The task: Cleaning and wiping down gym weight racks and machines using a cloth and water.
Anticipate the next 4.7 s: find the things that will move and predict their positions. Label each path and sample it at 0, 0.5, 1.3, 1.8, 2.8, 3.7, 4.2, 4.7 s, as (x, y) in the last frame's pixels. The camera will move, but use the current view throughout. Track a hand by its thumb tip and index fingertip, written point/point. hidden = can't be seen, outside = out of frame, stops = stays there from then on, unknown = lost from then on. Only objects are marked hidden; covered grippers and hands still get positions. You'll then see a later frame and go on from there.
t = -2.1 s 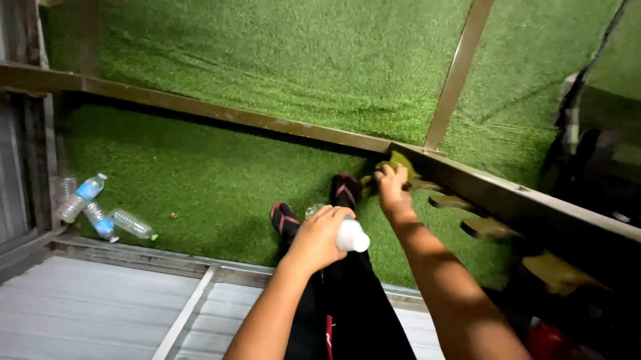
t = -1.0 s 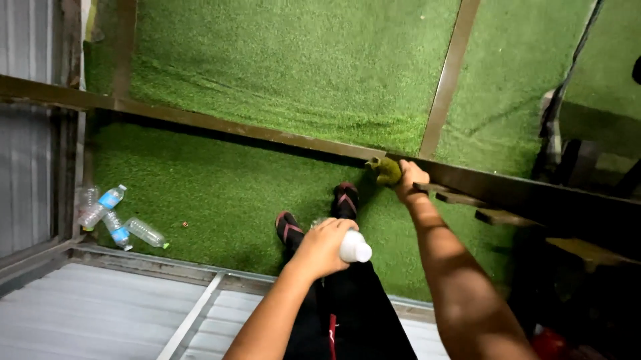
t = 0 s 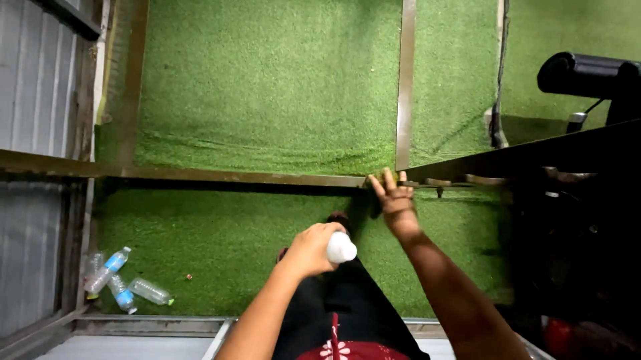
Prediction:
clear plastic bottle with white foamy top: (339, 246) (337, 250) (307, 254) (325, 269) (352, 264) (381, 247) (356, 221) (358, 211)
olive green cleaning cloth: (384, 192) (371, 184) (371, 217) (408, 233) (405, 191) (367, 177) (398, 214) (420, 220)
left hand: (337, 263)/(342, 234) (338, 266)/(340, 238) (308, 274)/(312, 239) (322, 292)/(333, 259) (356, 286)/(358, 248) (385, 271)/(386, 233) (354, 244)/(364, 208) (352, 234)/(368, 198)
right hand: (386, 199)/(369, 175) (378, 187)/(381, 178) (380, 222)/(385, 205) (423, 267)/(425, 242) (399, 214)/(407, 182) (380, 185)/(379, 181) (414, 221)/(406, 210) (419, 237)/(446, 216)

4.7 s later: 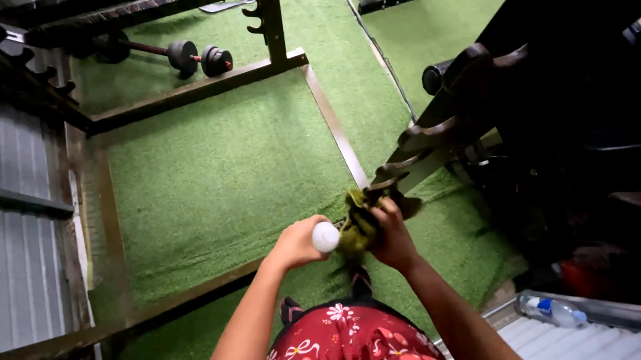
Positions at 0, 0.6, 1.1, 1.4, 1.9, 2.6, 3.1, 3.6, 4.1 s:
clear plastic bottle with white foamy top: (324, 237) (340, 236) (353, 248) (350, 258) (328, 282) (330, 282) (355, 249) (384, 229) (392, 220)
olive green cleaning cloth: (365, 220) (346, 207) (340, 205) (353, 209) (435, 226) (358, 201) (356, 200) (447, 207) (396, 181)
left hand: (328, 255)/(328, 225) (347, 249)/(339, 222) (363, 262)/(351, 234) (361, 276)/(350, 243) (335, 301)/(331, 266) (338, 302)/(331, 265) (367, 264)/(350, 234) (399, 242)/(384, 211) (400, 231)/(389, 197)
right hand: (372, 233)/(378, 208) (349, 209)/(354, 207) (344, 212)/(347, 202) (357, 215)/(357, 199) (434, 233)/(433, 219) (367, 201)/(370, 181) (362, 200)/(366, 183) (457, 203)/(459, 184) (411, 198)/(416, 163)

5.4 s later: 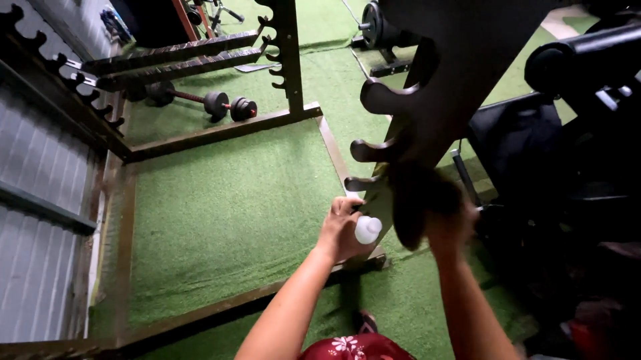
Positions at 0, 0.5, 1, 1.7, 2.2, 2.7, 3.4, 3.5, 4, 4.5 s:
clear plastic bottle with white foamy top: (367, 231) (366, 231) (368, 231) (367, 234) (363, 240) (353, 221) (371, 194) (374, 194) (378, 191) (384, 189)
olive green cleaning cloth: (421, 203) (348, 153) (334, 148) (390, 176) (382, 105) (367, 109) (389, 129) (402, 132) (469, 35) (450, 113)
left hand: (371, 242)/(361, 221) (376, 241)/(368, 218) (371, 245)/(361, 220) (371, 245)/(363, 222) (368, 256)/(365, 227) (373, 237)/(363, 198) (388, 212)/(382, 168) (390, 214)/(385, 170) (395, 209)/(383, 169) (403, 206)/(385, 170)
right hand: (422, 197)/(429, 178) (340, 167)/(354, 123) (325, 161)/(337, 143) (383, 189)/(389, 169) (373, 126)/(392, 76) (357, 115)/(371, 81) (382, 153)/(390, 120) (387, 158)/(402, 128) (412, 62)/outside (413, 119)/(472, 75)

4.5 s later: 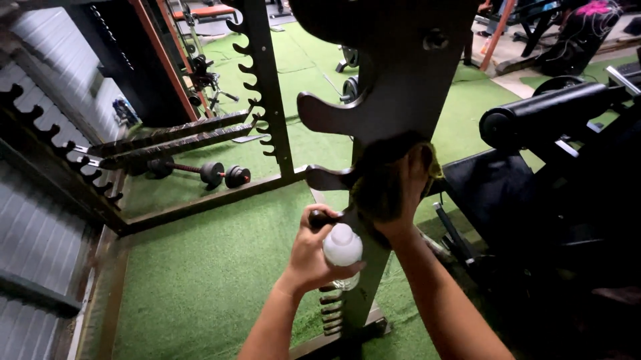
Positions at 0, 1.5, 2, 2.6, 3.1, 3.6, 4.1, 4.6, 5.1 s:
clear plastic bottle with white foamy top: (343, 252) (339, 250) (334, 254) (336, 250) (340, 251) (345, 251) (342, 261) (314, 328) outside
olive green cleaning cloth: (393, 180) (306, 112) (353, 129) (288, 19) (337, 107) (390, 205) (385, 227) (369, 281) (253, 351)
left hand: (361, 267)/(343, 234) (357, 266)/(340, 235) (351, 267)/(337, 237) (354, 263)/(335, 234) (360, 266)/(338, 233) (365, 264)/(343, 232) (362, 276)/(340, 247) (330, 343)/(311, 310) outside
right hand: (364, 186)/(402, 150) (282, 119)/(302, 88) (332, 131)/(377, 81) (276, 35)/outside (319, 121)/(356, 65) (371, 224)/(409, 172) (385, 245)/(403, 208) (383, 308)/(378, 293) outside/(259, 337)

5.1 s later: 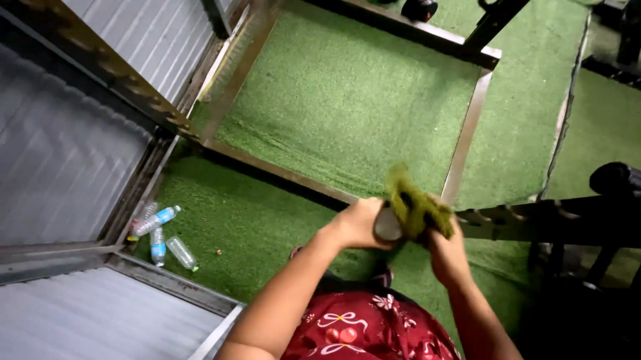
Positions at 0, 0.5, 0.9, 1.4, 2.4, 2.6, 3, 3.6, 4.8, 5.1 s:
clear plastic bottle with white foamy top: (387, 225) (286, 229) (288, 219) (331, 185) (275, 171) (256, 165) (241, 164) (241, 161) (316, 182) (325, 187)
olive green cleaning cloth: (416, 207) (347, 204) (334, 193) (364, 198) (308, 173) (266, 152) (224, 144) (252, 151) (342, 188) (387, 206)
left hand: (393, 246)/(395, 214) (307, 243)/(305, 223) (305, 228)/(302, 211) (333, 194)/(333, 177) (280, 178)/(275, 164) (264, 171)/(255, 158) (247, 168)/(237, 157) (249, 165)/(238, 154) (319, 189)/(318, 176) (327, 195)/(327, 181)
right hand: (424, 224)/(428, 201) (354, 207)/(337, 211) (350, 188)/(327, 193) (373, 198)/(365, 200) (300, 184)/(305, 175) (260, 170)/(261, 160) (233, 157)/(225, 152) (259, 166)/(249, 159) (347, 201)/(343, 187) (387, 215)/(393, 209)

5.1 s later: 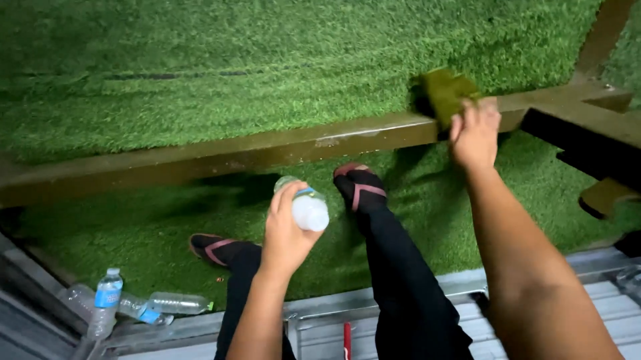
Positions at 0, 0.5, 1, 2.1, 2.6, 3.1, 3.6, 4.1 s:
clear plastic bottle with white foamy top: (303, 206) (290, 250) outside outside hidden hidden hidden outside
olive green cleaning cloth: (448, 97) (399, 138) (274, 333) hidden hidden hidden hidden hidden
left hand: (320, 222)/(301, 186) (305, 261)/(277, 228) outside outside unknown
right hand: (454, 121)/(465, 101) (385, 156)/(389, 145) (293, 319)/(272, 324) unknown

